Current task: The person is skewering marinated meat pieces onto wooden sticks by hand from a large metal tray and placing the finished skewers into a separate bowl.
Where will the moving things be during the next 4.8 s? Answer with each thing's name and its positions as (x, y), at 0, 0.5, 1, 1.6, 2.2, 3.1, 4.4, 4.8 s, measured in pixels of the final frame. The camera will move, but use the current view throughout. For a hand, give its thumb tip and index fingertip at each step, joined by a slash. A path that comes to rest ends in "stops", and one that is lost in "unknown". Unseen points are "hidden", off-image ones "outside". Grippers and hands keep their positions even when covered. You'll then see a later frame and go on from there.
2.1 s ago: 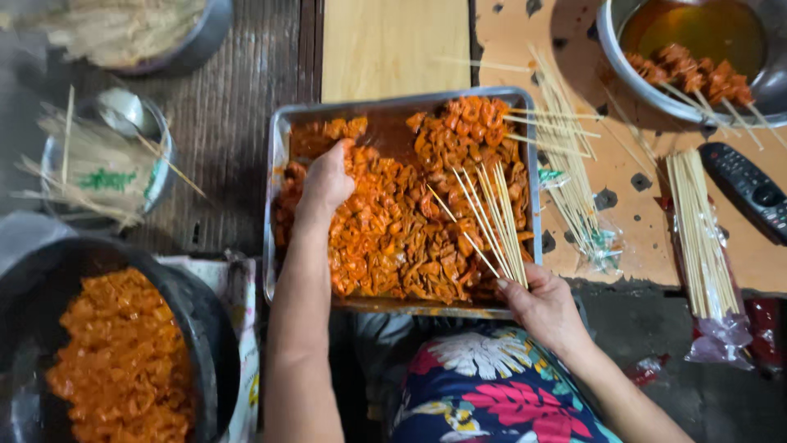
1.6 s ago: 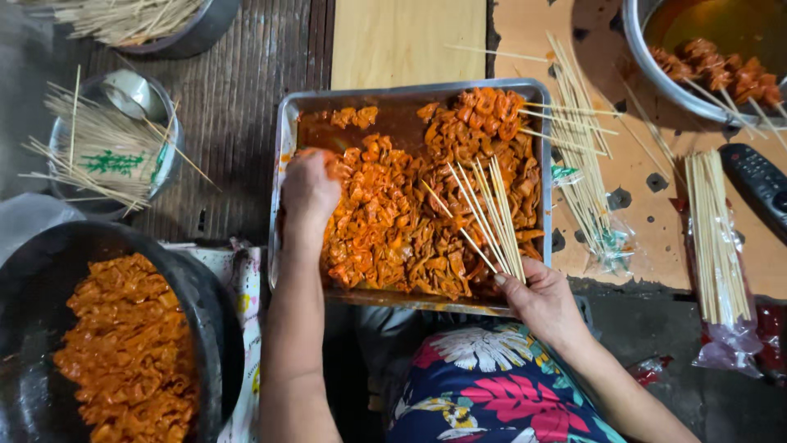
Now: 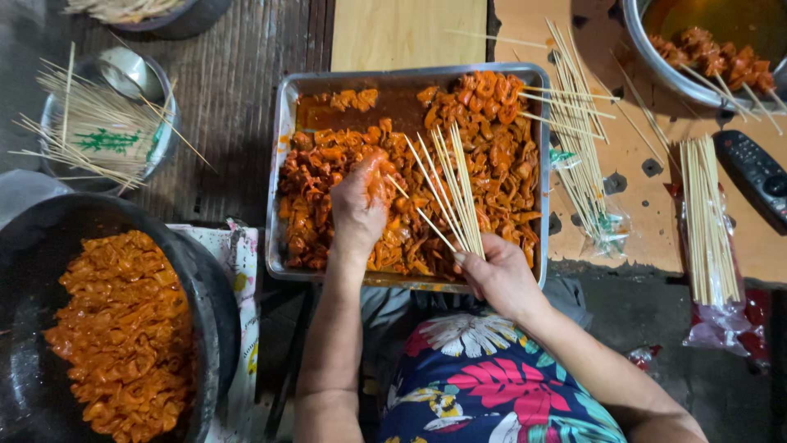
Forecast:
bunch of wooden skewers: (455, 194) (459, 177) (464, 192) (475, 197) (474, 196) (479, 223) (603, 179) (559, 199)
wooden skewer for marinated meat: (422, 214) (425, 197) (431, 216) (441, 223) (444, 220) (459, 243) (559, 187) (517, 200)
orange marinated meat piece: (373, 171) (400, 228) (374, 171) (377, 163) (374, 175) (391, 211) (565, 202) (528, 219)
left hand: (381, 176)/(382, 156) (388, 209)/(414, 210) (367, 157)/(373, 153) (374, 166)/(382, 148) (376, 190)/(380, 163) (371, 221)/(389, 195) (500, 172)/(508, 157) (452, 166)/(456, 168)
right hand: (459, 256)/(456, 259) (460, 239)/(456, 239) (464, 252)/(459, 249) (475, 254)/(469, 250) (478, 255)/(473, 252) (507, 270)/(497, 265) (586, 247)/(578, 249) (552, 257)/(546, 255)

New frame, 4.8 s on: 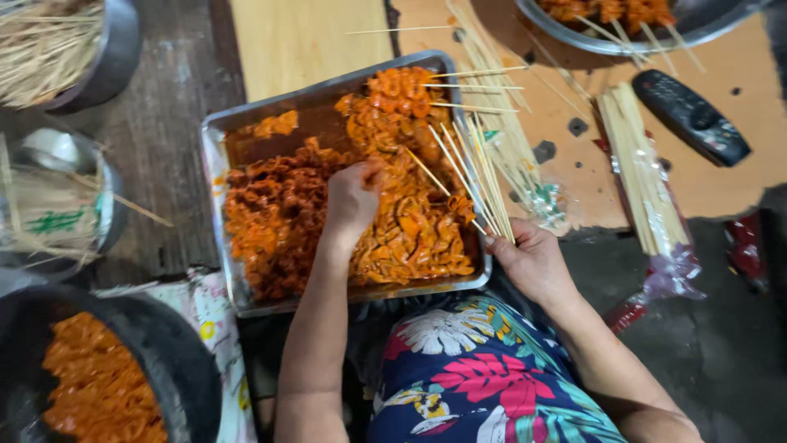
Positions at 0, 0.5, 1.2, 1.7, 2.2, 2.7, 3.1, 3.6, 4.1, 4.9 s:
bunch of wooden skewers: (483, 182) (431, 202) (420, 208) (411, 217) (421, 191) (440, 192) (411, 195) (394, 208) (384, 181) (399, 195)
wooden skewer for marinated meat: (445, 192) (402, 217) (392, 223) (385, 230) (390, 208) (407, 205) (378, 212) (363, 230) (355, 212) (373, 224)
orange marinated meat piece: (460, 208) (419, 230) (409, 234) (402, 244) hidden hidden hidden hidden hidden hidden
orange marinated meat piece: hidden hidden hidden hidden hidden hidden (267, 178) (280, 198) (280, 230) (298, 202)
left hand: (380, 172)/(384, 173) (342, 189)/(346, 175) (333, 191)/(334, 179) (333, 205)/(321, 197) (357, 229)/(359, 215) (299, 148)/(299, 144) (273, 172)/(276, 156) (291, 202)/(292, 188) (245, 222)/(279, 214) (291, 194)/(299, 181)
right hand: (490, 239)/(485, 238) (452, 256)/(444, 249) (443, 261)/(437, 255) (432, 270)/(427, 267) (442, 247)/(436, 247) (455, 249)/(450, 245) (431, 252)/(425, 251) (423, 263)/(414, 257) (404, 244)/(400, 244) (417, 252)/(412, 252)

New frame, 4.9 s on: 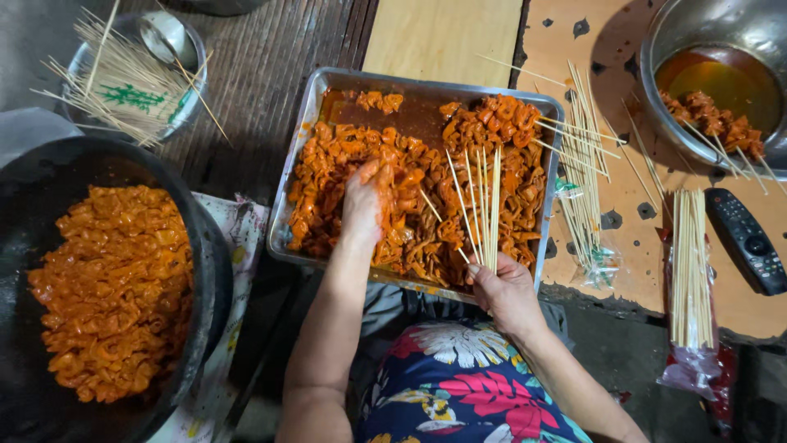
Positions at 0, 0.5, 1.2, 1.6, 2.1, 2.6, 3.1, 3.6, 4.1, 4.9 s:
bunch of wooden skewers: (481, 209) (486, 216) (477, 221) (465, 225) (465, 220) (517, 214) (583, 215) (538, 223) (489, 227) (504, 222)
wooden skewer for marinated meat: (444, 225) (442, 229) (441, 236) (433, 241) (435, 238) (479, 224) (533, 210) (497, 226) (459, 235) (466, 228)
orange marinated meat piece: (385, 176) (398, 181) (392, 191) (394, 202) (439, 235) (481, 228) (535, 220) hidden hidden hidden
left hand: (385, 166)/(393, 158) (379, 190)/(399, 157) (380, 194)/(389, 172) (380, 209)/(397, 189) (421, 241)/(442, 221) (351, 165)/(353, 147) (412, 177)/(410, 173) (440, 183)/(442, 171) (427, 185)/(437, 173) (353, 180)/(361, 169)
right hand: (475, 268)/(470, 266) (476, 271)/(472, 267) (479, 278)/(474, 272) (477, 282)/(470, 274) (470, 280)/(463, 280) (511, 274)/(506, 275) (558, 268)/(551, 267) (527, 279)/(523, 278) (496, 286)/(489, 276) (505, 281)/(499, 275)

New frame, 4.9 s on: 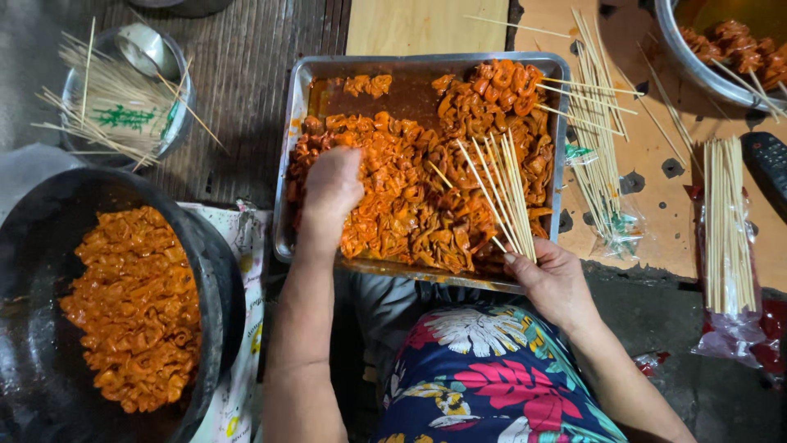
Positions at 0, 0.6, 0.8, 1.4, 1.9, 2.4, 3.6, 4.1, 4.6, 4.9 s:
bunch of wooden skewers: (507, 197) (495, 194) (498, 193) (499, 193) (509, 191) (532, 194) (464, 200) (446, 204) (437, 205) (441, 194)
wooden skewer for marinated meat: (467, 207) (458, 204) (461, 202) (461, 203) (469, 200) (489, 199) (432, 213) (416, 221) stops
orange marinated meat piece: hidden hidden hidden hidden hidden hidden (347, 193) (351, 195) (359, 198) (367, 195)
left hand: (349, 169)/(355, 158) (356, 154)/(365, 136) (371, 146)/(374, 134) (363, 138)/(366, 123) (367, 219)/(353, 166) (345, 114)/(346, 91) (350, 187)/(353, 178) (347, 189)/(354, 178) (356, 192)/(365, 179) (370, 197)/(374, 176)
right hand: (512, 259)/(506, 253) (503, 255)/(496, 251) (504, 256)/(497, 251) (504, 255)/(499, 251) (509, 251)/(505, 249) (528, 257)/(525, 252) (480, 258)/(473, 254) (467, 261)/(459, 256) (461, 261)/(455, 258) (457, 252)/(451, 254)

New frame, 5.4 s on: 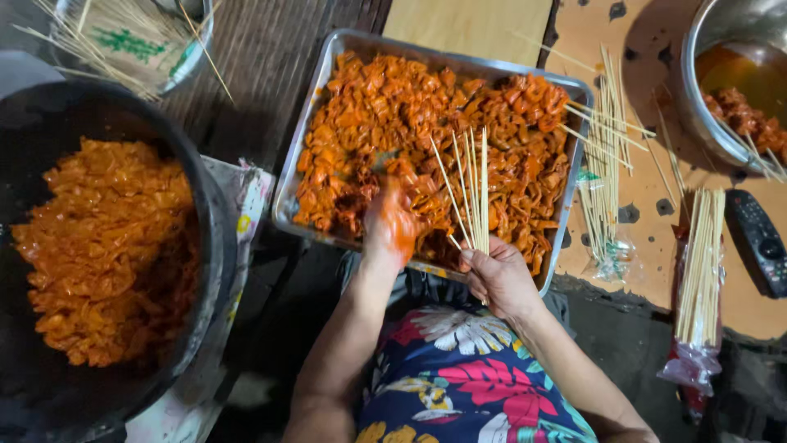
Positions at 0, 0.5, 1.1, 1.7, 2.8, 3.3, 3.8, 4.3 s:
bunch of wooden skewers: (470, 193) (473, 202) (467, 204) (471, 214) (454, 209) (465, 189) (477, 199) (606, 199)
wooden skewer for marinated meat: (430, 218) (437, 226) (430, 229) (435, 234) (425, 234) (426, 211) (444, 215) (551, 204)
orange marinated meat piece: (396, 207) (384, 179) (384, 188) (384, 193) (382, 196) (422, 202) hidden hidden
left hand: (388, 185)/(407, 183) (375, 172)/(378, 159) (372, 181)/(382, 162) (373, 199)/(376, 174) (372, 193)/(381, 182) (428, 196)/(413, 183) (436, 175)/(425, 164) (410, 206)/(406, 190)
right hand: (468, 253)/(464, 251) (473, 262)/(468, 261) (467, 263)/(462, 261) (478, 271)/(472, 268) (465, 269)/(460, 272) (448, 249)/(454, 253) (466, 262)/(467, 263) (564, 245)/(560, 242)

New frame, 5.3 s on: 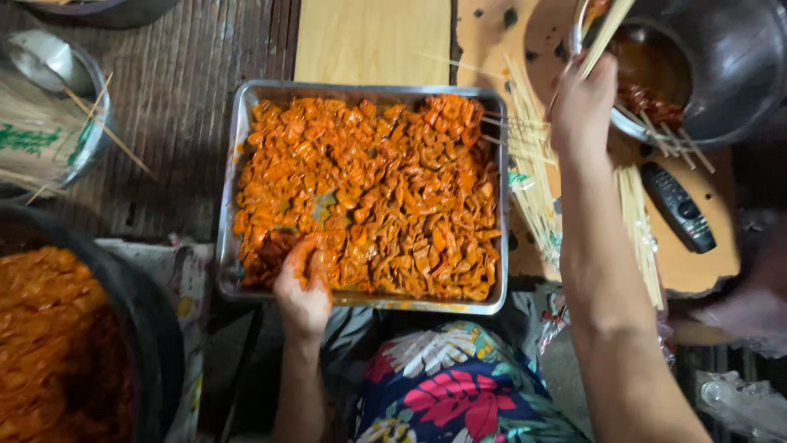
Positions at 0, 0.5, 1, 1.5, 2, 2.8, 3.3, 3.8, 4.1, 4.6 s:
bunch of wooden skewers: (607, 31) (508, 144) (592, 110) (658, 42) (483, 215) (468, 224) (470, 225) (479, 225) (488, 220) (497, 220)
wooden skewer for marinated meat: (593, 17) (476, 133) (550, 84) (664, 102) hidden hidden hidden hidden hidden hidden
left hand: (321, 251)/(314, 236) (334, 245)/(329, 234) (331, 243)/(327, 233) (327, 246)/(324, 234) (295, 205)/(285, 185) (355, 204)/(360, 182) (289, 204)/(283, 178) (359, 191)/(365, 177) (343, 199)/(350, 184) (430, 243)/(421, 236)
right hand: (571, 72)/(580, 59) (538, 187)/(527, 173) (576, 167)/(571, 156) (638, 108)/(639, 112) (487, 272)/(478, 262) (479, 281)/(468, 279) (475, 280)/(471, 278) (478, 279)/(476, 275) (484, 276)/(482, 272) (487, 272)/(486, 270)

